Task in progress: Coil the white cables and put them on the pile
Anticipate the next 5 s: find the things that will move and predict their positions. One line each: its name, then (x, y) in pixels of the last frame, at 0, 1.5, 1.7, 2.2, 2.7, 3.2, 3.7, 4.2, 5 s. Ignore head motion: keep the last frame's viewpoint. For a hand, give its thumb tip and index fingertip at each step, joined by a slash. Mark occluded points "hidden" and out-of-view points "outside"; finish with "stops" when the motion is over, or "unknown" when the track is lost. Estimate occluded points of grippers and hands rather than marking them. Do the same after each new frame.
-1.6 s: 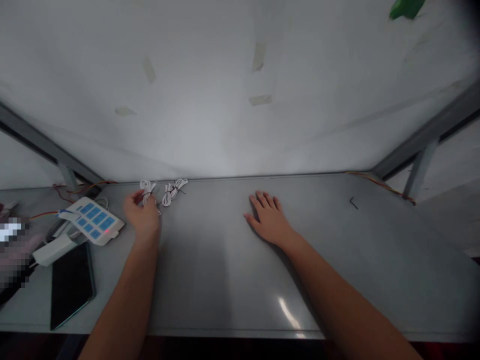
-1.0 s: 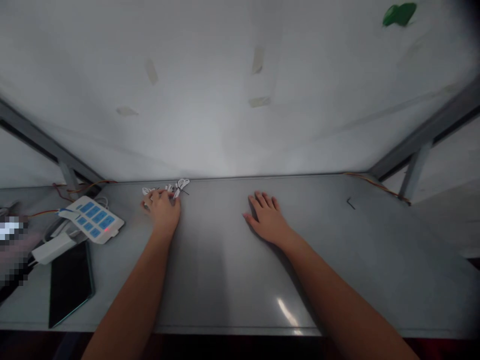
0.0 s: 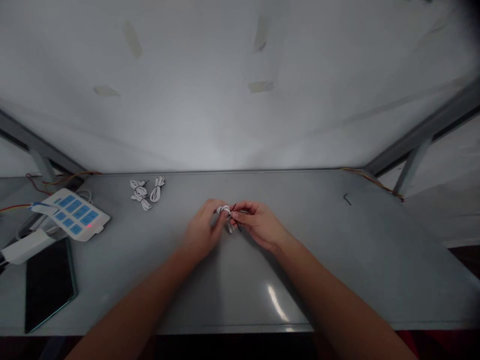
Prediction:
white cable: (226, 215) (226, 214) (227, 212) (233, 210) (227, 216) (213, 218) (199, 212) (225, 214) (270, 186)
black twist tie: (232, 210) (233, 214) (231, 215) (238, 208) (231, 213) (225, 209) (258, 201) (299, 232) (299, 232)
left hand: (225, 213)/(228, 207) (233, 216)/(231, 206) (229, 212)/(228, 202) (228, 207)/(233, 202) (234, 210)/(232, 211) (217, 211)/(219, 212) (205, 204)/(209, 201) (234, 217)/(229, 224) (165, 192)/(161, 191)
right hand: (231, 215)/(233, 212) (235, 210)/(242, 209) (231, 215)/(241, 212) (237, 205)/(245, 204) (239, 215)/(236, 223) (245, 210)/(245, 214) (274, 190)/(280, 187) (245, 206)/(240, 195) (267, 193)/(266, 190)

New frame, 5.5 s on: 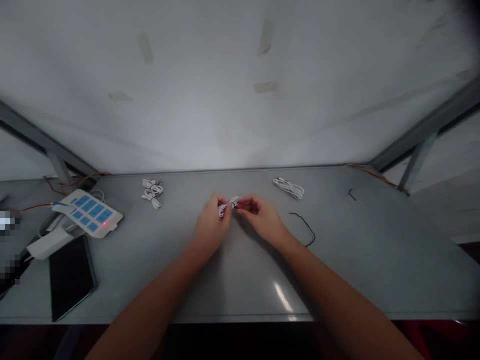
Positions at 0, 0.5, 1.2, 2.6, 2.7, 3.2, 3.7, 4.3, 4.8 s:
white cable: (228, 207) (232, 204) (238, 207) (235, 220) (234, 217) (228, 213) (224, 206) (237, 207) (320, 175)
black twist tie: (235, 205) (239, 205) (243, 208) (238, 213) (239, 210) (258, 190) (297, 203) (309, 213) (309, 213)
left hand: (231, 206)/(227, 205) (238, 210)/(233, 200) (246, 215)/(242, 204) (248, 226)/(241, 196) (247, 220)/(244, 201) (225, 201)/(227, 203) (223, 195)/(220, 199) (236, 205)/(237, 206) (178, 192)/(170, 186)
right hand: (237, 211)/(238, 205) (242, 205)/(241, 207) (244, 207)/(246, 207) (243, 209)/(241, 212) (243, 207)/(241, 210) (266, 189)/(269, 192) (299, 207)/(300, 209) (235, 212)/(229, 197) (312, 179)/(311, 172)

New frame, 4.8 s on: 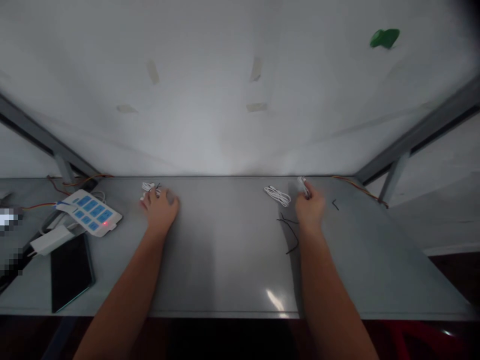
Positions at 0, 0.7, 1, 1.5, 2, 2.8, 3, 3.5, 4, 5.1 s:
white cable: (151, 187) (197, 193) (214, 205) (226, 207) (227, 205) (217, 215) (212, 213) (204, 204) (220, 218) (280, 189)
white cable: (150, 202) (150, 202) (150, 202) (150, 202) (150, 202) (150, 202) (150, 202) (150, 202) (150, 202) (177, 191)
black twist tie: hidden (204, 196) (217, 209) (223, 212) (222, 209) (220, 212) (222, 208) (281, 208) (295, 234) (295, 234)
left hand: (175, 196)/(167, 190) (198, 202)/(200, 198) (216, 212)/(215, 207) (228, 217)/(224, 211) (227, 216)/(220, 205) (223, 206)/(225, 210) (216, 203)/(219, 208) (209, 199)/(210, 204) (228, 220)/(228, 218) (183, 203)/(186, 199)
right hand: (299, 189)/(299, 182) (283, 195)/(279, 187) (235, 214)/(233, 217) (227, 212)/(230, 215) (234, 214)/(229, 213) (232, 213)/(226, 218) (237, 206)/(237, 209) (287, 207)/(289, 208) (224, 217)/(217, 211) (278, 193)/(281, 187)

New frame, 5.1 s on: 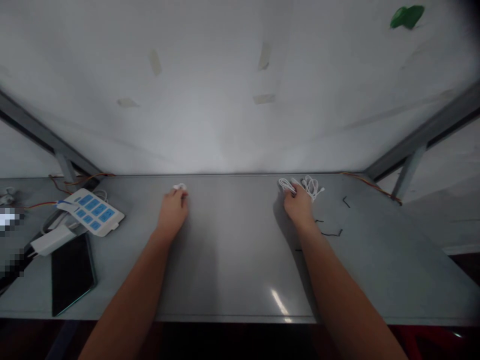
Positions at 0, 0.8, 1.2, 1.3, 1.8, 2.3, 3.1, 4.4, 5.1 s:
white cable: (180, 189) (227, 215) (226, 213) (229, 216) (232, 221) (233, 218) (235, 226) (235, 211) (241, 224)
black twist tie: hidden (234, 209) (234, 213) (236, 213) (237, 216) (238, 215) (240, 221) (242, 209) (238, 213)
left hand: (186, 201)/(189, 197) (230, 216)/(232, 212) (232, 216)/(234, 209) (234, 219)/(236, 209) (236, 222)/(242, 209) (234, 219)/(239, 206) (236, 226)/(240, 209) (228, 209)/(239, 218) (249, 243)/(243, 219)
right hand: (285, 190)/(287, 184) (234, 210)/(235, 214) (238, 211)/(239, 215) (238, 211)/(240, 216) (237, 212)/(238, 220) (238, 214)/(242, 220) (236, 213)/(242, 223) (246, 210)/(244, 214) (240, 213)/(241, 215)

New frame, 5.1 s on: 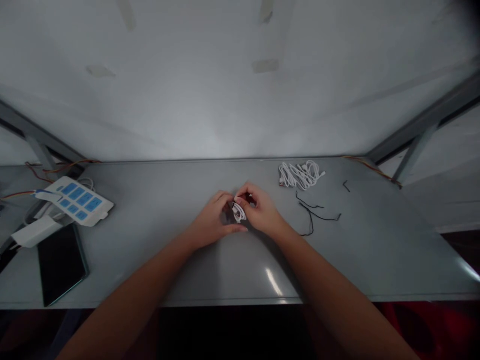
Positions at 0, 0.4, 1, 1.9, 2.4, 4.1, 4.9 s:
white cable: (239, 211) (241, 211) (233, 206) (227, 203) (219, 193) (219, 210) (229, 184)
black twist tie: (235, 199) (258, 199) (303, 200) (304, 205) stops
left hand: (247, 230)/(241, 205) (243, 228)/(240, 206) (240, 223)/(230, 194) (224, 206)/(228, 199) (217, 196)/(215, 188) (62, 184)/(78, 193) (223, 201)/(226, 197)
right hand: (237, 199)/(238, 202) (263, 191)/(271, 194) (310, 196)/(321, 194) (241, 198)/(240, 195) (235, 209)/(230, 200) unknown

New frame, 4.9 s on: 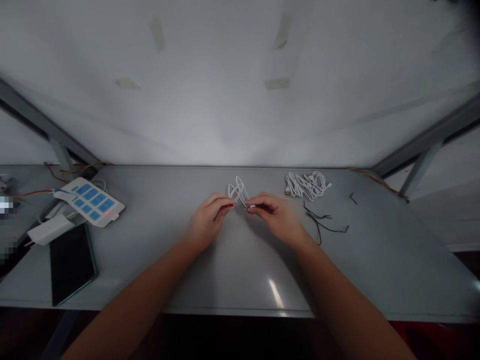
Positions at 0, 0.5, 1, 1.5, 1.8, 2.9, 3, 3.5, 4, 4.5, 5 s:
white cable: (239, 191) (238, 208) (240, 207) (236, 209) (235, 212) (245, 193) (246, 194) (243, 191) (238, 193) (239, 194) (233, 201)
left hand: (232, 208)/(235, 204) (190, 185)/(191, 187) (130, 183)/(129, 180) (194, 192)/(193, 190) (213, 199)/(208, 196) (224, 212)/(221, 210) (224, 214)/(220, 213) (216, 196)/(214, 197) (223, 193)/(218, 198) (227, 204)/(214, 198) (216, 186)/(220, 191)
right hand: (249, 209)/(244, 206) (282, 184)/(285, 190) (376, 178)/(380, 188) (274, 193)/(278, 197) (250, 204)/(260, 217) (299, 176)/(298, 179) (300, 175)/(300, 179) (281, 181)/(281, 184) (267, 187)/(266, 191) (279, 183)/(276, 186) (253, 193)/(252, 197)

